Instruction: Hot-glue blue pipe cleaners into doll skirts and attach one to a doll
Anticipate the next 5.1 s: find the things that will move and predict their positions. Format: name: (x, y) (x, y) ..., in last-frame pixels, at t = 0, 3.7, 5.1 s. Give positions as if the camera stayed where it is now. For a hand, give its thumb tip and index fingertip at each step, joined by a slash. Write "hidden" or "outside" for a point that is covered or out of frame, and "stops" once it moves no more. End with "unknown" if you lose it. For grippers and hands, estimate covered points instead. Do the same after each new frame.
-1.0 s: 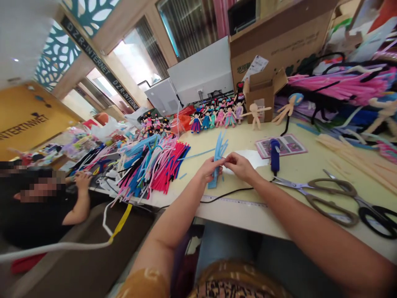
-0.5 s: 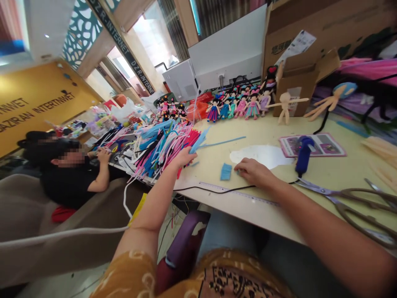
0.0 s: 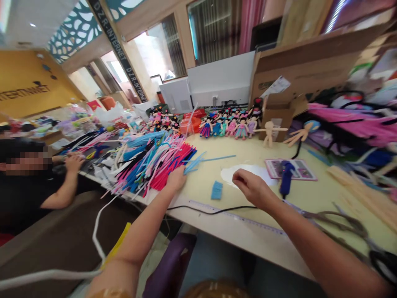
small blue pipe cleaner skirt panel: (217, 191) (217, 191) (239, 169)
left hand: (183, 176)/(186, 171) (198, 172)/(199, 171) (240, 165)/(234, 163)
right hand: (236, 180)/(237, 184) (346, 224)/(339, 219) (240, 172)/(242, 175)

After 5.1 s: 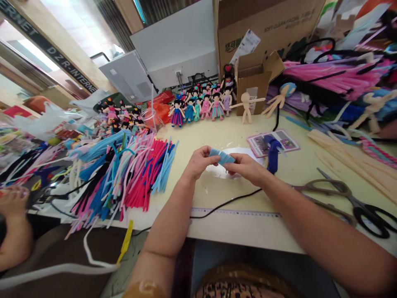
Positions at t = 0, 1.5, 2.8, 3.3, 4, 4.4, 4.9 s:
small blue pipe cleaner skirt panel: (222, 158) (221, 168) (230, 170) (235, 168) (237, 170) stops
blue hot glue gun: (272, 152) (272, 152) (272, 152) (272, 152) (279, 140) (267, 141) (268, 155)
grey-handled scissors: (313, 193) (313, 193) (321, 186) (346, 177) stops
left hand: (222, 158)/(215, 155) (221, 158)/(217, 162) (228, 180)/(234, 172) (240, 179)/(238, 171) (237, 179)/(238, 172) (232, 177)/(233, 174) (233, 174)/(235, 176)
right hand: (223, 166)/(227, 167) (223, 169)/(225, 171) (340, 200)/(329, 182) (276, 162)/(282, 151) (272, 149)/(268, 143) (261, 149)/(256, 146) (261, 156)/(262, 165)

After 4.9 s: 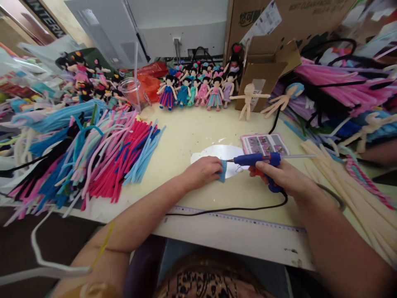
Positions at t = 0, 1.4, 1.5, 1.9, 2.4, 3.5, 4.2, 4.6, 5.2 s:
blue hot glue gun: (261, 161) (253, 171) (253, 171) (252, 171) (252, 171) (253, 167) (254, 164) (254, 162) (254, 159)
right hand: (253, 162)/(251, 171) (246, 177)/(255, 185) (245, 177)/(254, 185) (245, 178)/(255, 185) (245, 179)/(258, 184) (245, 174)/(256, 179) (245, 169)/(255, 175) (246, 166)/(255, 173) (246, 163)/(254, 170)

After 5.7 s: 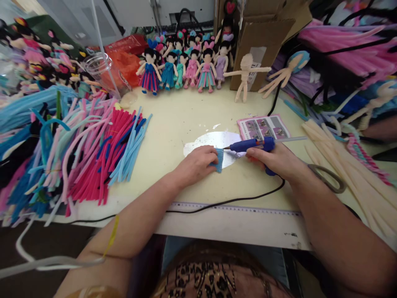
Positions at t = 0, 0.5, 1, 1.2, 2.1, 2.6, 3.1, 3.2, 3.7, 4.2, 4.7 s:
blue hot glue gun: (253, 145) (252, 145) (252, 147) (252, 148) (252, 153) (251, 158) (250, 160) (250, 160) (250, 159) (252, 154) (277, 132)
right hand: (245, 149)/(249, 158) (245, 150)/(249, 159) (244, 152)/(252, 161) (244, 153)/(252, 161) (243, 160)/(254, 166) (242, 166)/(253, 170) (243, 169)/(256, 174) (243, 170)/(255, 174) (243, 168)/(253, 173) (245, 162)/(252, 167) (266, 135)/(265, 144)

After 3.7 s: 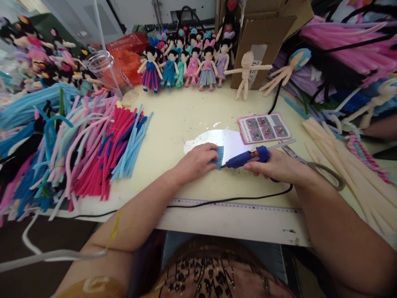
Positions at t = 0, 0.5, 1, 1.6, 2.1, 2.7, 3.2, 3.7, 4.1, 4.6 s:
small blue pipe cleaner skirt panel: (220, 156) (219, 157) (216, 157) (214, 151) (233, 135) (232, 122) (258, 119) (249, 122) (232, 129) (232, 128)
blue hot glue gun: (250, 156) (252, 152) (277, 130) (266, 136) stops
bare beige pipe cleaner doll: (246, 74) (246, 74) (246, 74) (246, 74) (246, 74) (246, 74) (244, 72) (242, 102) (236, 112) (242, 111)
left hand: (215, 165)/(216, 164) (215, 164)/(216, 164) (214, 169)/(216, 162) (208, 152)/(210, 152) (220, 133)/(213, 134) (211, 103)/(212, 113) (250, 77)/(247, 79) (241, 116)/(235, 110) (227, 137)/(225, 127) (227, 139)/(222, 130)
right hand: (242, 166)/(253, 170) (244, 159)/(252, 164) (266, 132)/(265, 141) (281, 155)/(282, 154) (232, 144)/(232, 142) (246, 125)/(244, 134) (266, 122)/(261, 132) (257, 127)/(251, 138) (246, 133)/(241, 146) (246, 132)/(243, 146)

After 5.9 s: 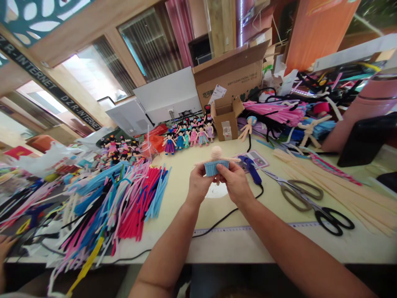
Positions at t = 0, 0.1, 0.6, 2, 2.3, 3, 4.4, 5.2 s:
bare beige pipe cleaner doll: (217, 160) (217, 160) (218, 161) (219, 166) (222, 167) (219, 167) (223, 166) (220, 168)

